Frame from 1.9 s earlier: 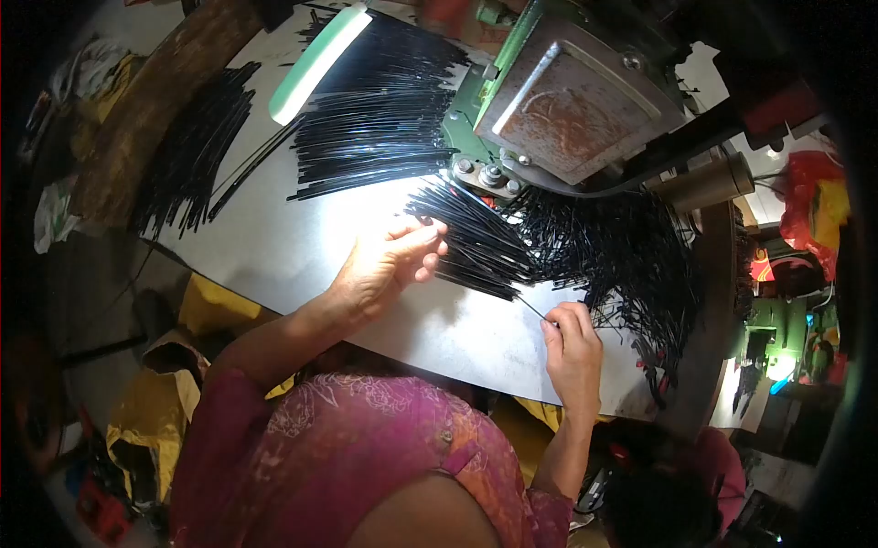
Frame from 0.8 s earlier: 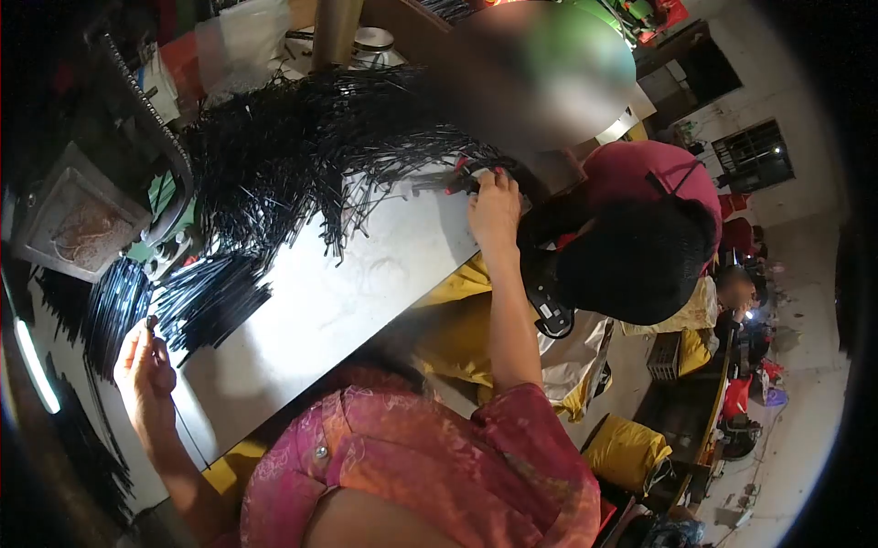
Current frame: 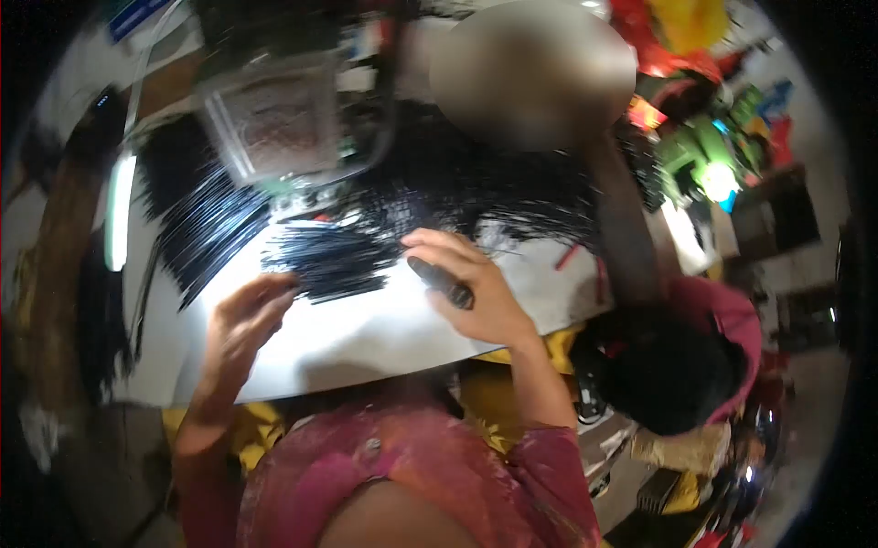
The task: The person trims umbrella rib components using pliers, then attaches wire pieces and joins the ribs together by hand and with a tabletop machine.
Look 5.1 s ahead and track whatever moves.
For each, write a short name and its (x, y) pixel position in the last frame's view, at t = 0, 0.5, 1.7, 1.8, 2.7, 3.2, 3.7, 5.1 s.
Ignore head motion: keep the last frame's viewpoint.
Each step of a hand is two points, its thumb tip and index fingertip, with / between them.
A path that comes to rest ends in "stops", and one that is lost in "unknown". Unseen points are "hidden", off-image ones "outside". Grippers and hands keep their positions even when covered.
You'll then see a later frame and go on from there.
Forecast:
black-handled pliers: (453, 288) (366, 262) (363, 266) (364, 267) (352, 263) (348, 274) (331, 282) (314, 273)
thin black umbrella rib: (254, 336) (245, 337) (237, 324) (234, 325) (230, 324) (224, 318) (208, 324) (229, 359)
left hand: (289, 295)/(294, 284) (275, 300)/(281, 285) (283, 301)/(281, 289) (281, 304)/(279, 288) (267, 277)/(263, 265) (270, 294)/(262, 291) (245, 275)/(235, 280) (229, 289)/(235, 291)
right hand: (433, 291)/(418, 252) (391, 255)/(371, 225) (385, 253)/(376, 237) (386, 257)/(377, 241) (382, 276)/(362, 240) (383, 283)/(357, 237) (368, 298)/(329, 263) (338, 273)/(321, 249)

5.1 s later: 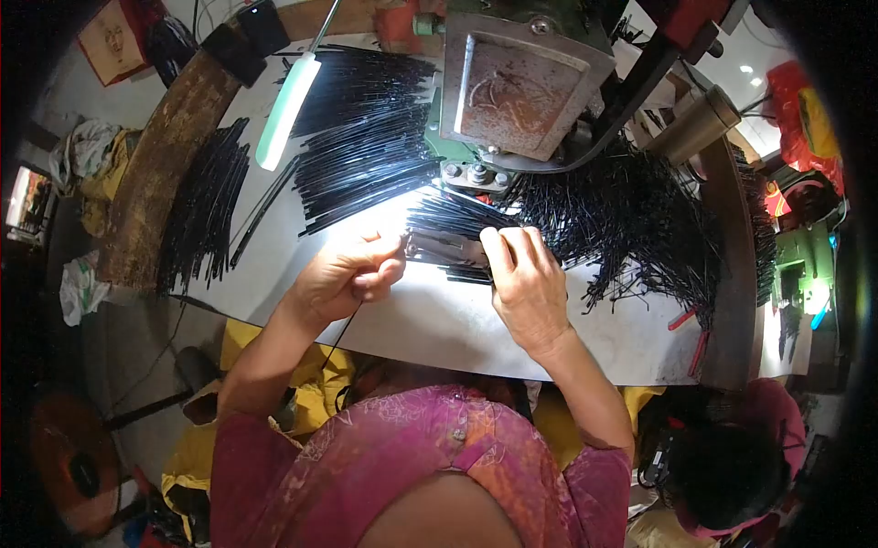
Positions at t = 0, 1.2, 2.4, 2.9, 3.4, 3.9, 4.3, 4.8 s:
left hand: (387, 237)/(391, 242) (399, 244)/(406, 254) (403, 241)/(413, 238) (398, 242)/(408, 237) (398, 239)/(411, 238) (398, 239)/(407, 246) stops
right hand: (500, 262)/(495, 233) (509, 258)/(510, 217) (510, 247)/(513, 224) (498, 273)/(488, 249) (508, 257)/(509, 216) (512, 246)/(512, 210) stops

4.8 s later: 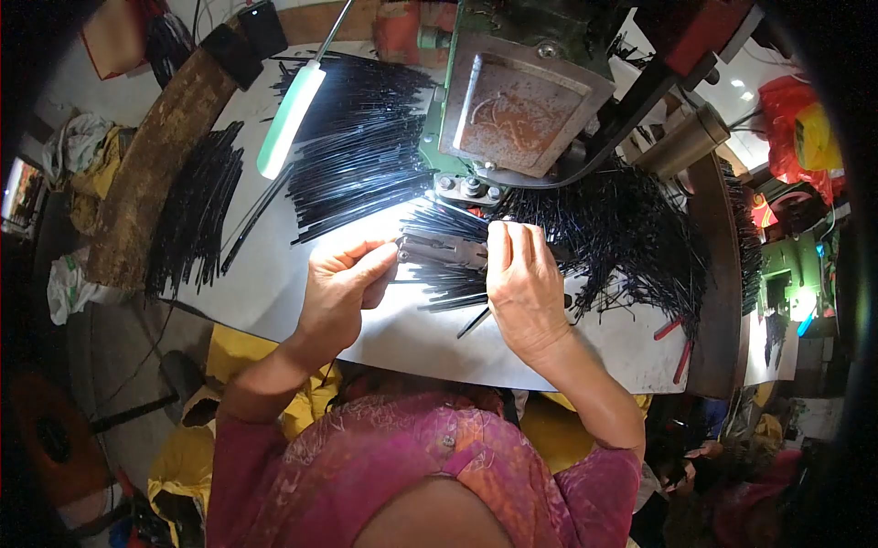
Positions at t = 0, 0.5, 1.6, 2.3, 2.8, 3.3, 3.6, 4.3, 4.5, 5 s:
thin black umbrella rib: (357, 312) (356, 312) (343, 295) (328, 281) (307, 277) (317, 279) (301, 276) (296, 286) (315, 284) (343, 288)
left hand: (390, 248)/(400, 251) (387, 250)/(397, 243) (396, 262)/(403, 251) (386, 248)/(390, 238) (382, 260)/(385, 249) (380, 254)/(383, 240) (382, 255)/(381, 251) (343, 227)/(344, 226) (355, 230)/(365, 221) (374, 226)/(393, 211)
right hand: (502, 255)/(503, 227) (500, 274)/(491, 243) (514, 278)/(508, 240) (523, 260)/(521, 204) (511, 267)/(492, 221) (500, 280)/(484, 235) (504, 275)/(484, 233) (509, 292)/(478, 225) (511, 281)/(496, 214) (498, 261)/(495, 210)

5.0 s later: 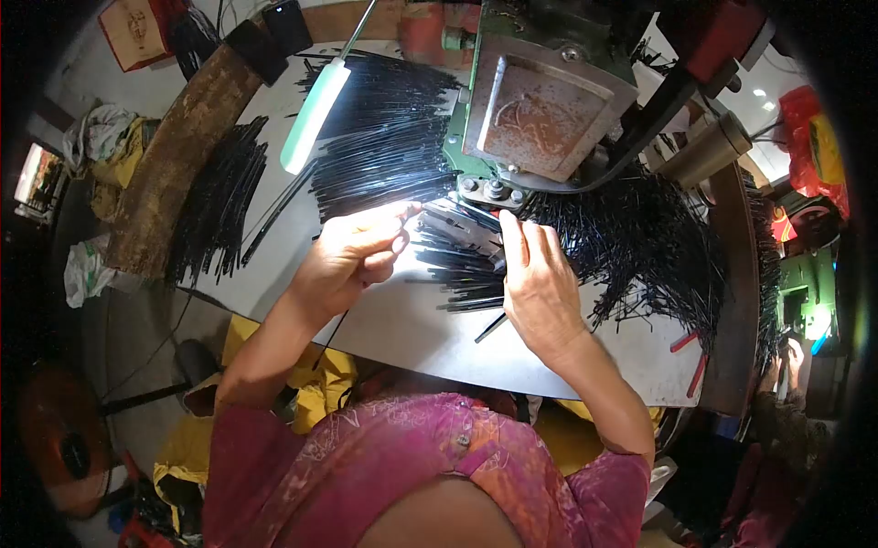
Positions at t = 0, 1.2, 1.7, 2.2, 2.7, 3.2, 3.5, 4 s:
black-handled pliers: (494, 247) (540, 316) (547, 341) (560, 339) stops
red-handled snips: (696, 348) (696, 348) (696, 348) (695, 344) (705, 348) (713, 357) (720, 370) (742, 375)
thin black umbrella rib: (362, 285) (398, 289) (433, 303) (453, 305) (464, 314) (466, 317) stops
left hand: (396, 225)/(415, 210) (440, 245)/(448, 223) (481, 242)/(488, 222) (500, 241)/(508, 235) (508, 250)/(516, 251) (512, 253)/(514, 260) (526, 256)/(526, 264) (519, 257)/(523, 263)
right hand: (518, 265)/(517, 214) (566, 343)/(562, 290) (560, 366)/(573, 329) (691, 374)/(698, 378) (714, 368)/(713, 369) (726, 373)/(727, 372) (728, 385)/(732, 378) (740, 388)/(750, 378)

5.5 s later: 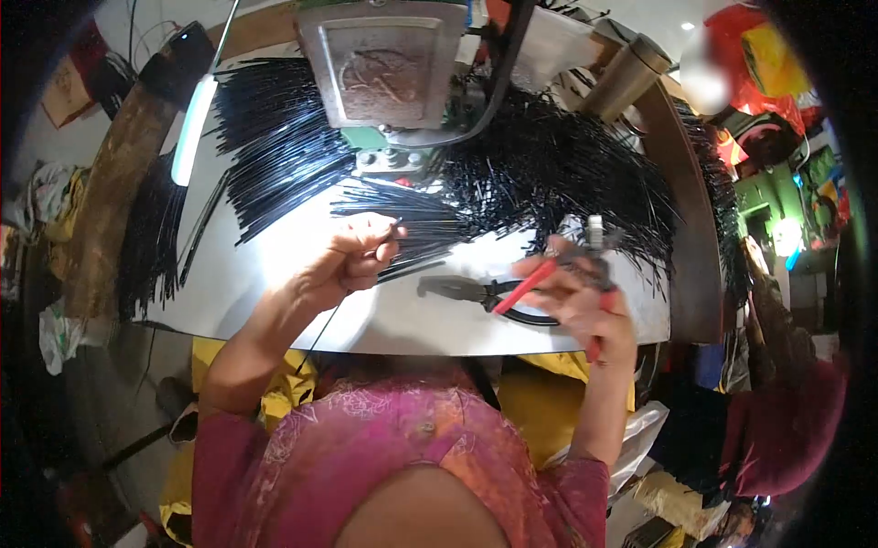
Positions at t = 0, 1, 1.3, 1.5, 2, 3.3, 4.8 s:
red-handled snips: (569, 281) (410, 289) (414, 293) (413, 294) (423, 254) (388, 275) (400, 276)
thin black umbrella rib: (342, 299) (301, 289) (303, 293) (308, 296) (323, 300) stops
left hand: (382, 228)/(402, 233) (353, 255)/(357, 256) (354, 260)/(359, 264) (355, 262)/(360, 264) (343, 238)/(356, 238) (342, 228)/(365, 223) (362, 246)/(373, 247)
right hand: (576, 328)/(554, 244) (414, 298)/(399, 311) (409, 314)/(406, 324) (405, 325)/(407, 330) (418, 269)/(394, 246) (390, 286)/(382, 296) (414, 283)/(384, 297)

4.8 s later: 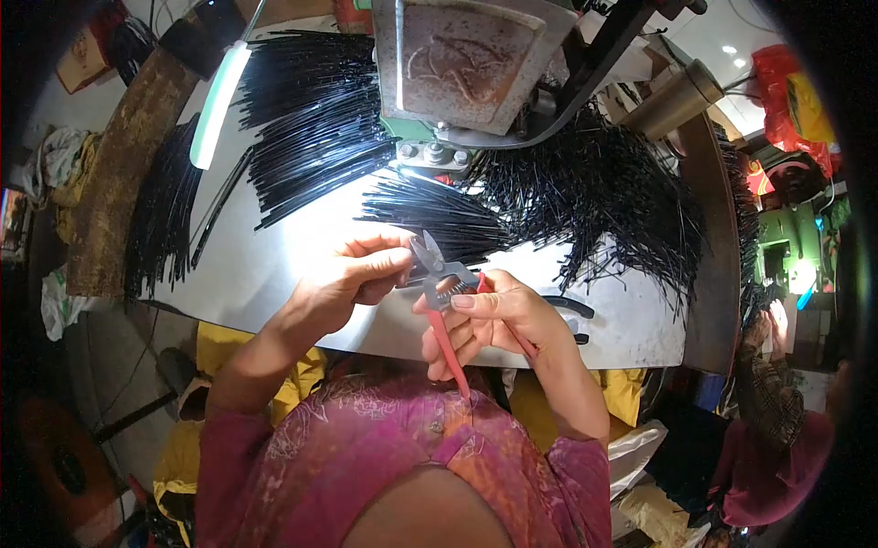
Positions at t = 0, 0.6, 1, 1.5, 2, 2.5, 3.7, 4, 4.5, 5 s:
red-handled snips: (457, 299) (490, 281) (457, 296) (464, 299) (509, 262) (475, 295) (473, 296) (470, 265) (483, 263) (472, 253)
left hand: (406, 252)/(416, 252) (400, 244)/(399, 251) (408, 248)/(407, 258) (413, 248)/(415, 249) (414, 251)/(410, 258) (411, 245)/(425, 238) (415, 265)/(417, 251) (412, 242)/(413, 224) (386, 228)/(405, 220) (404, 244)/(413, 251)
right hand: (461, 299)/(423, 307) (488, 289)/(459, 281) (452, 298)/(437, 307) (468, 294)/(438, 304) (505, 259)/(483, 255) (468, 299)/(451, 296) (456, 316)/(459, 320) (458, 281)/(467, 279) (475, 279)/(489, 229) (480, 280)/(469, 207)

